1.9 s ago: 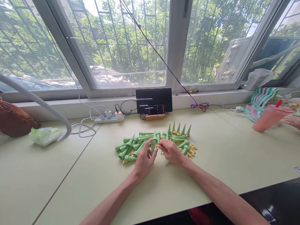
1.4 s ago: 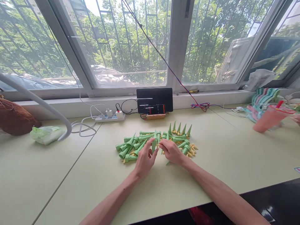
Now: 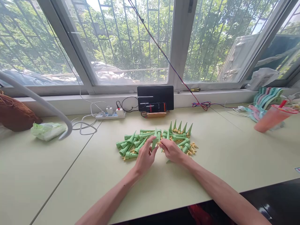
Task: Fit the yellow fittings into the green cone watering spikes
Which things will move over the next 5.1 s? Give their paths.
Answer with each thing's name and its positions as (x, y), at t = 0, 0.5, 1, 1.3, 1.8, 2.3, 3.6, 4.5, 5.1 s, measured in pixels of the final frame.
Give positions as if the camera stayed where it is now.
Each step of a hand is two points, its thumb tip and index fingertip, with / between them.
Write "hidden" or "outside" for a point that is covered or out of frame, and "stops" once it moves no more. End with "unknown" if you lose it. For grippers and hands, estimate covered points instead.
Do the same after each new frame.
left hand: (158, 146)/(156, 138) (157, 146)/(154, 136) (157, 146)/(154, 137) (158, 147)/(155, 138) (157, 147)/(157, 139) (157, 147)/(157, 138) (157, 147)/(156, 137) (155, 142)/(151, 134) (158, 145)/(154, 139)
right hand: (161, 144)/(163, 149) (159, 144)/(161, 147) (161, 143)/(159, 145) (162, 144)/(160, 147) (161, 143)/(163, 149) (160, 143)/(163, 149) (160, 141)/(165, 149) (160, 144)/(161, 149) (162, 143)/(159, 140)

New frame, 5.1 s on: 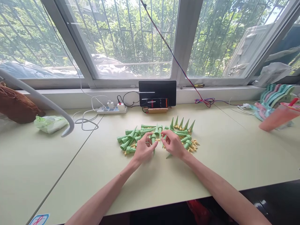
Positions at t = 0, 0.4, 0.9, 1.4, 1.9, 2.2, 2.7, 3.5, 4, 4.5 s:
green cone watering spike: (153, 140) (152, 148) (157, 145) (163, 140) (164, 121) (164, 124) stops
left hand: (159, 141)/(154, 135) (157, 137)/(156, 140) (157, 139)/(156, 144) (161, 143)/(159, 151) (163, 145)/(161, 153) (163, 147)/(163, 153) (163, 147)/(162, 155) (161, 148)/(161, 155) stops
right hand: (162, 139)/(160, 135) (156, 148)/(154, 142) (157, 146)/(156, 146) (166, 133)/(166, 134) (165, 118)/(166, 120) (166, 119)/(166, 123) (168, 118)/(168, 123) (167, 124)/(166, 124) (175, 126)/(174, 129) (174, 127)/(175, 132)

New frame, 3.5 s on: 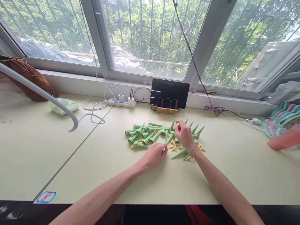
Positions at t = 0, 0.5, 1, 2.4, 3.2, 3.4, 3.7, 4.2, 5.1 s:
green cone watering spike: (177, 139) (177, 139) (177, 139) (179, 138) (178, 138) (175, 139) (171, 140) (169, 138) (172, 137)
left hand: (166, 148)/(165, 155) (165, 149)/(164, 155) (165, 148)/(165, 154) (165, 149)/(165, 154) (167, 145)/(166, 149) (169, 145)/(167, 139) (169, 148)/(169, 139) (167, 144)/(166, 140) (170, 144)/(171, 140)
right hand: (176, 125)/(174, 124) (182, 128)/(180, 131) (180, 129)/(180, 134) (178, 132)/(179, 137) (178, 129)/(179, 132) (173, 133)/(172, 136) (170, 137)/(168, 139) (169, 136)/(168, 135) (170, 134)/(168, 137)

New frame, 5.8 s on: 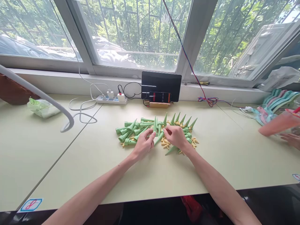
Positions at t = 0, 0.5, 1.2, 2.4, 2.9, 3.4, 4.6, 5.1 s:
small yellow fitting: hidden (163, 141) (162, 143) (159, 131) stops
right hand: (165, 130)/(168, 136) (164, 142)/(166, 143) (163, 144)/(163, 146) (162, 132)/(161, 132) (162, 131)/(161, 132) (160, 132)/(160, 130) (160, 132)/(159, 130) (160, 132)/(159, 135)

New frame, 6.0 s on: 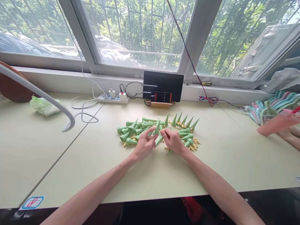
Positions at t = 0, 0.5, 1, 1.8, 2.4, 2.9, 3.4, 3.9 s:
right hand: (162, 132)/(162, 138) (159, 134)/(158, 128) (160, 134)/(158, 130) (162, 133)/(160, 133) (163, 131)/(163, 138) (161, 132)/(159, 126) (160, 132)/(158, 128) (161, 132)/(159, 130)

